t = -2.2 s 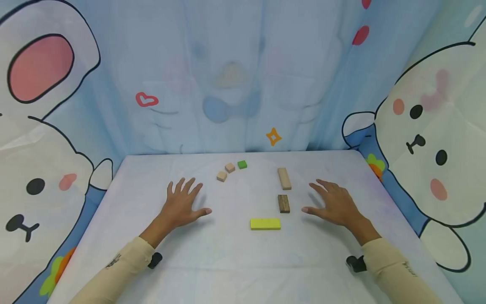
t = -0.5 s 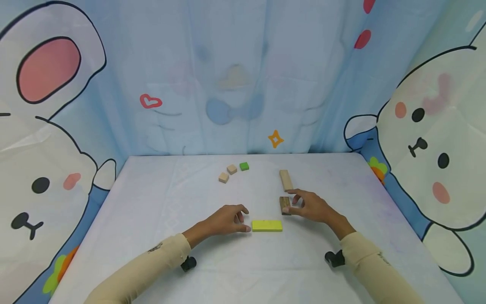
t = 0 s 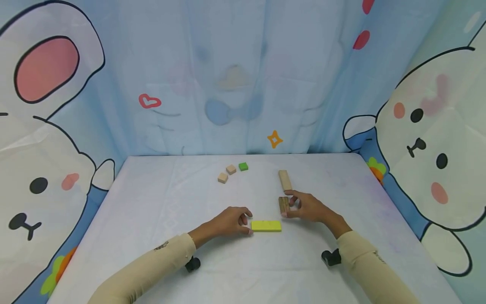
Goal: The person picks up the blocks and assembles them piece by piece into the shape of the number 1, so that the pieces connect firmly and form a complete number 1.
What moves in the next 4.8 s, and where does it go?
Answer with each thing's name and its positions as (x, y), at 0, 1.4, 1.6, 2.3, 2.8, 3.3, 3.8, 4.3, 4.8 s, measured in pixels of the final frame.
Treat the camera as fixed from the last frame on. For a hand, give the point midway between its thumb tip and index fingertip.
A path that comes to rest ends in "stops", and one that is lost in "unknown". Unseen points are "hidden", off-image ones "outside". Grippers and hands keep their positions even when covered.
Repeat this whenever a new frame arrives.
yellow rectangular block: (266, 226) (264, 225) (263, 225) (259, 217) stops
dark brown wooden block: (284, 205) (284, 205) (283, 205) (284, 206) (282, 205) (280, 204) (277, 202) (275, 202) (269, 201)
left hand: (265, 223) (265, 223) (264, 221) (260, 214) stops
right hand: (295, 203) (296, 204) (296, 205) (296, 204) (294, 203) (292, 202) (290, 201) (287, 200) (282, 199)

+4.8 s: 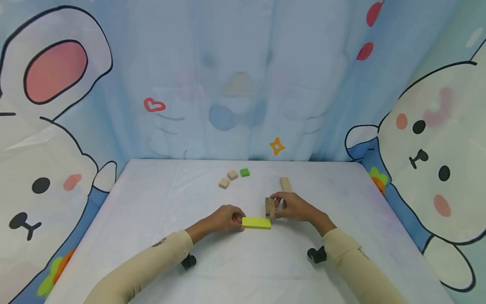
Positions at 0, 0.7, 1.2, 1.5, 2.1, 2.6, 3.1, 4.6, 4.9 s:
dark brown wooden block: (270, 207) (264, 206) (262, 207) (261, 206) (259, 207) (257, 207) stops
right hand: (283, 206) (277, 205) (274, 206) (274, 205) (272, 205) (270, 206) stops

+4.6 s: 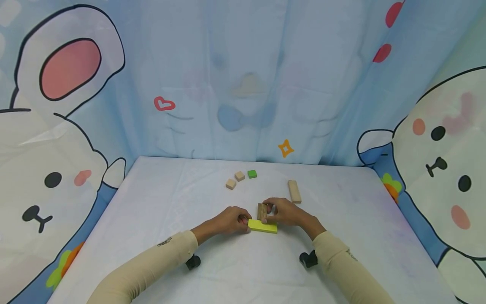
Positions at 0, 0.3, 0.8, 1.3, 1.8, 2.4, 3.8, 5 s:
right hand: (275, 211) (275, 211) (275, 210) (275, 211) (280, 208) (296, 202) (311, 196) (305, 191)

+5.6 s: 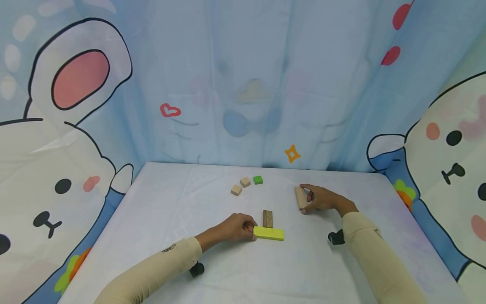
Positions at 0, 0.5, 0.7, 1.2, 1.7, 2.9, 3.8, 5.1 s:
long light wooden block: (301, 198) (301, 198) (301, 198) (302, 198) (299, 198) (292, 199) (284, 199) (276, 199)
right hand: (312, 197) (313, 197) (313, 197) (313, 197) (311, 198) (304, 198) (296, 198) (289, 197)

